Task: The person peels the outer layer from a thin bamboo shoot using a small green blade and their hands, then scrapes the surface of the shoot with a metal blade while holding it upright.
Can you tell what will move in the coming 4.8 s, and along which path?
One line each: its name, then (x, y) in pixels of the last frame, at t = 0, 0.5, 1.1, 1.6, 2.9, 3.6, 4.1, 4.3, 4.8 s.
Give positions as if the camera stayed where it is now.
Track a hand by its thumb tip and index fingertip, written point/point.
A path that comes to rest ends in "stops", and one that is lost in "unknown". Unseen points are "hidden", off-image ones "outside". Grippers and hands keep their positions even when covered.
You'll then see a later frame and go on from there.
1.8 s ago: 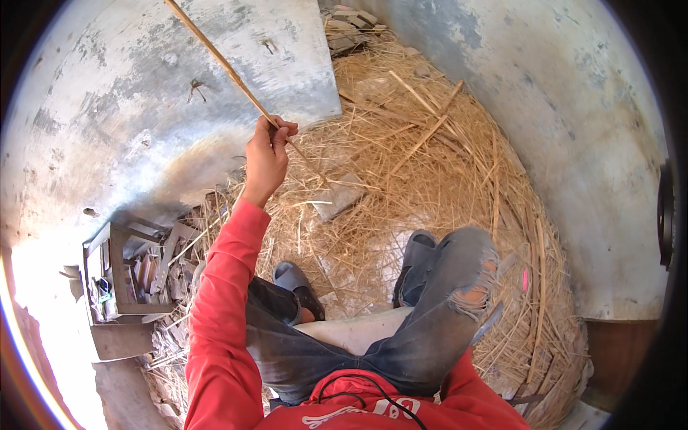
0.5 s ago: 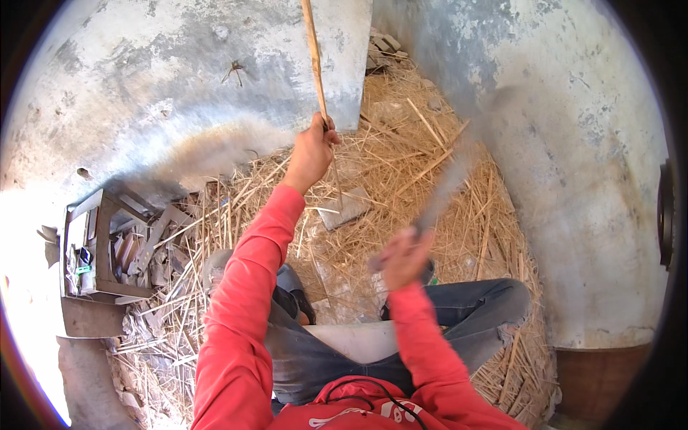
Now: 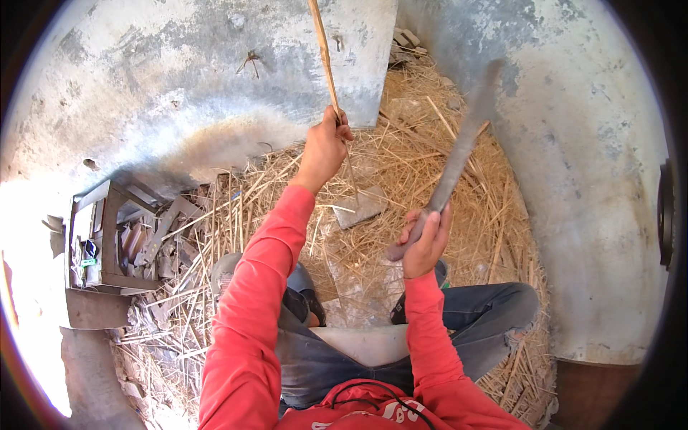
thin bamboo stick: (334, 101) (344, 102) (348, 99) (353, 95) (336, 97) (341, 98) (353, 100) stops
long metal machete: (456, 163) (414, 175) (447, 183) (451, 179) (389, 201) (375, 231) (404, 212) (386, 230) (371, 234)
left hand: (341, 127)/(344, 121) (347, 127)/(350, 122) (354, 125)/(356, 122) (359, 123)/(361, 123) (346, 123)/(350, 124) (353, 120)/(353, 123) (362, 119)/(360, 120) stops
right hand: (426, 220)/(420, 209) (407, 224)/(409, 208) (403, 240)/(412, 223) (398, 243)/(412, 223) (380, 237)/(388, 227) (368, 260)/(375, 253) (381, 255)/(388, 246) (381, 252)/(385, 248) (372, 257)/(375, 252)

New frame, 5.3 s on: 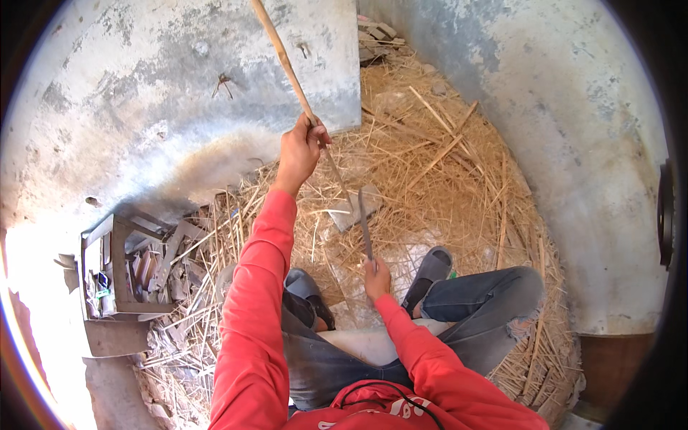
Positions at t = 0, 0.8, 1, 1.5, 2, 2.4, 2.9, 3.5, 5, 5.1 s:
thin bamboo stick: (306, 107) (302, 116) (309, 111) (312, 113) (310, 110) (296, 113) (295, 112) (306, 112) (272, 115) (274, 114)
long metal machete: (365, 233) (397, 158) (390, 200) (402, 176) (394, 186) (389, 175) (377, 181) (374, 206) (372, 242) (372, 242)
left hand: (317, 127)/(319, 128) (314, 137)/(318, 135) (321, 134)/(327, 134) (320, 128)/(322, 131) (320, 128)/(323, 131) (311, 131)/(314, 133) (310, 132)/(313, 134) (317, 129)/(320, 131) (223, 20)/(239, 11) (225, 19)/(244, 10)
right hand: (366, 259)/(371, 251) (382, 222)/(390, 206) (371, 260)/(378, 247) (373, 246)/(383, 231) (373, 252)/(382, 239) (374, 244)/(381, 231) (366, 248)/(374, 236) (367, 258)/(369, 252) (369, 263)/(371, 265) (369, 263)/(370, 265)

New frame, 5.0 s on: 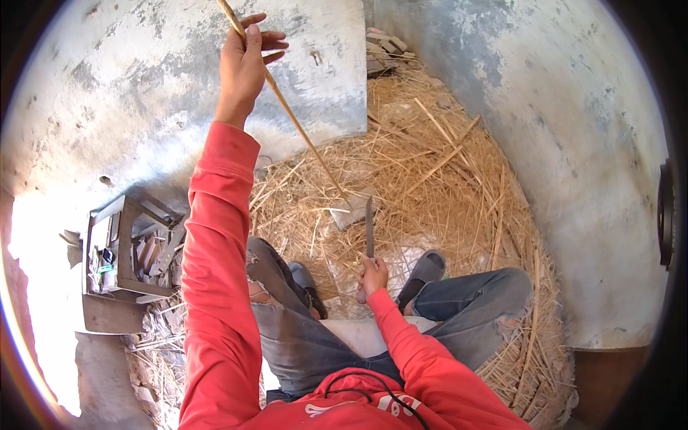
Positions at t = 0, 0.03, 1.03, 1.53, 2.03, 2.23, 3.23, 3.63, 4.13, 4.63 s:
thin bamboo stick: (286, 107) (288, 106) (300, 100) (309, 96) (318, 99) (302, 104) (279, 109) (280, 107) (281, 108) (283, 102)
long metal machete: (370, 239) (370, 239) (374, 200) (361, 224) (355, 217) (358, 226) (356, 218) (365, 244) (376, 241) (371, 243)
left hand: (252, 25)/(264, 19) (253, 24)/(269, 18) (269, 10)/(281, 43) (289, 9)/(298, 39) (287, 2)/(298, 36) (259, 12)/(275, 43) (237, 28)/(253, 58) (233, 30)/(252, 60) (290, 97)/(286, 87) (300, 137)/(301, 124)
right hand: (366, 258)/(367, 261) (366, 258)/(367, 260) (359, 248)/(365, 242) (359, 252)/(365, 247) (358, 253)/(360, 253) (358, 253)/(359, 254) (353, 251)/(360, 249) (366, 266)/(371, 266) (372, 260)/(373, 265) (367, 262)/(368, 265)

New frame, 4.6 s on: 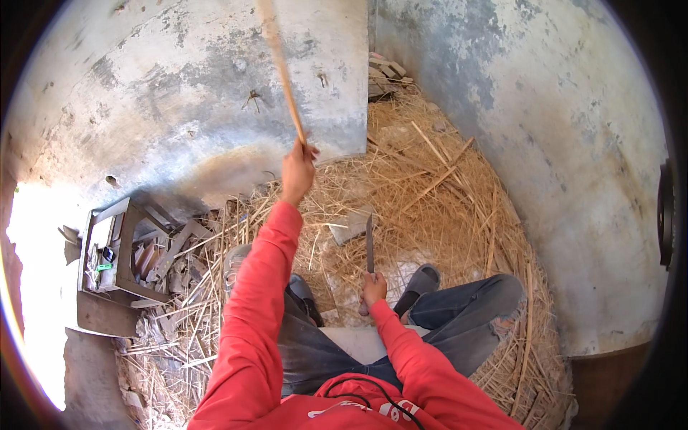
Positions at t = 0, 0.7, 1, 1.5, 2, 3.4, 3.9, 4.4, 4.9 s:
thin bamboo stick: (295, 115) (265, 157) (286, 145) (273, 154) (307, 130) (296, 124) (287, 125) stops
long metal machete: (370, 255) (385, 232) (379, 234) (376, 240) (359, 231) (359, 230) (362, 218) (377, 199) (376, 209)
left hand: (308, 148)/(310, 136) (311, 180)/(308, 182) (325, 177)/(322, 182) (274, 129)/(266, 122) (291, 103)/(314, 123) (277, 94)/(297, 114) (269, 98)/(287, 115) (279, 95)/(296, 112) (272, 96)/(290, 113)
right hand: (366, 273)/(367, 276) (371, 260)/(376, 261) (363, 263)/(370, 262) (361, 268)/(368, 266) (358, 263)/(365, 254) (361, 259)/(363, 251) (362, 255)/(361, 246) (366, 246)/(367, 241) (363, 253)/(364, 254)

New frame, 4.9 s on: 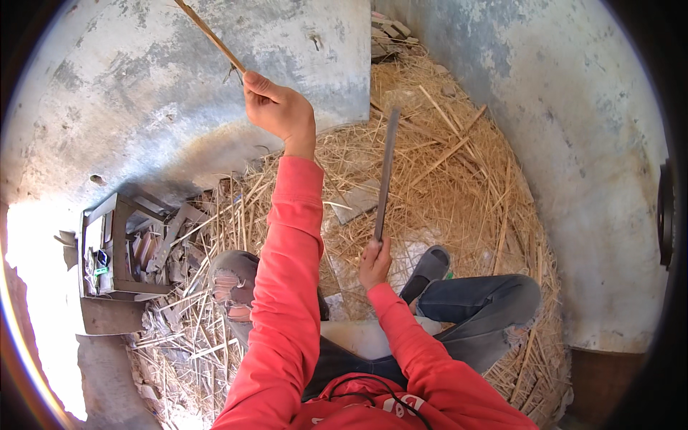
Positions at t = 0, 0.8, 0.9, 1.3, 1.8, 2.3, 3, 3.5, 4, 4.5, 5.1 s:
thin bamboo stick: (273, 106) (303, 101) (303, 103) (327, 97) (301, 98) (300, 102) (301, 105) (311, 94) (295, 106) (296, 108) (286, 108)
long metal machete: (384, 191) (366, 233) (374, 217) (371, 239) (366, 233) (361, 240) (374, 210) (364, 222) (369, 237) (367, 222) (410, 135)
left hand: (245, 73)/(272, 90) (257, 53)/(289, 89) (260, 52)/(290, 88) (284, 44)/(314, 84) (255, 52)/(285, 89) (256, 52)/(286, 89) (254, 53)/(284, 89) (271, 47)/(298, 84) (245, 54)/(277, 89) (286, 105)/(311, 127) (288, 119)/(304, 145)
right hand: (369, 242)/(370, 240) (372, 258)/(375, 260) (377, 246)/(379, 251) (379, 259)/(378, 262) (372, 257)/(374, 258) (366, 257)/(366, 262) (374, 243)/(372, 247) (367, 253)/(366, 260) (369, 262)/(372, 265) (367, 252)/(368, 258) (404, 176)/(393, 175)

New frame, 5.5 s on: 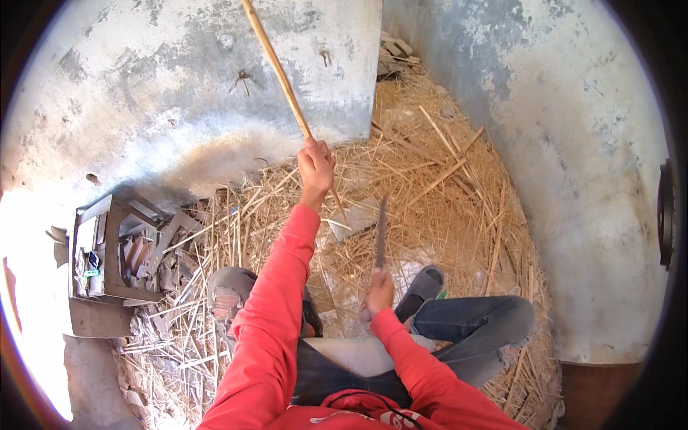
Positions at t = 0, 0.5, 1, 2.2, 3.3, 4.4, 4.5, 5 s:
thin bamboo stick: (301, 120) (324, 118) (311, 120) (347, 114) (310, 113) (324, 122) (325, 121) (333, 121)
long metal machete: (381, 245) (364, 260) (471, 212) (384, 251) (404, 212) (407, 211) (362, 275) (370, 270)
left hand: (307, 131)/(319, 158) (333, 131)/(336, 156) (314, 133)/(325, 157) (352, 131)/(357, 156) (317, 132)/(326, 155) (326, 134)/(334, 156) (325, 138)/(334, 160) (334, 134)/(342, 155)
right hand: (376, 267)/(373, 274) (361, 273)/(362, 282) (381, 245)/(381, 244) (370, 267)/(371, 275) (369, 255)/(372, 265) (365, 266)/(365, 277) (363, 286)/(361, 304) (367, 281)/(368, 292)

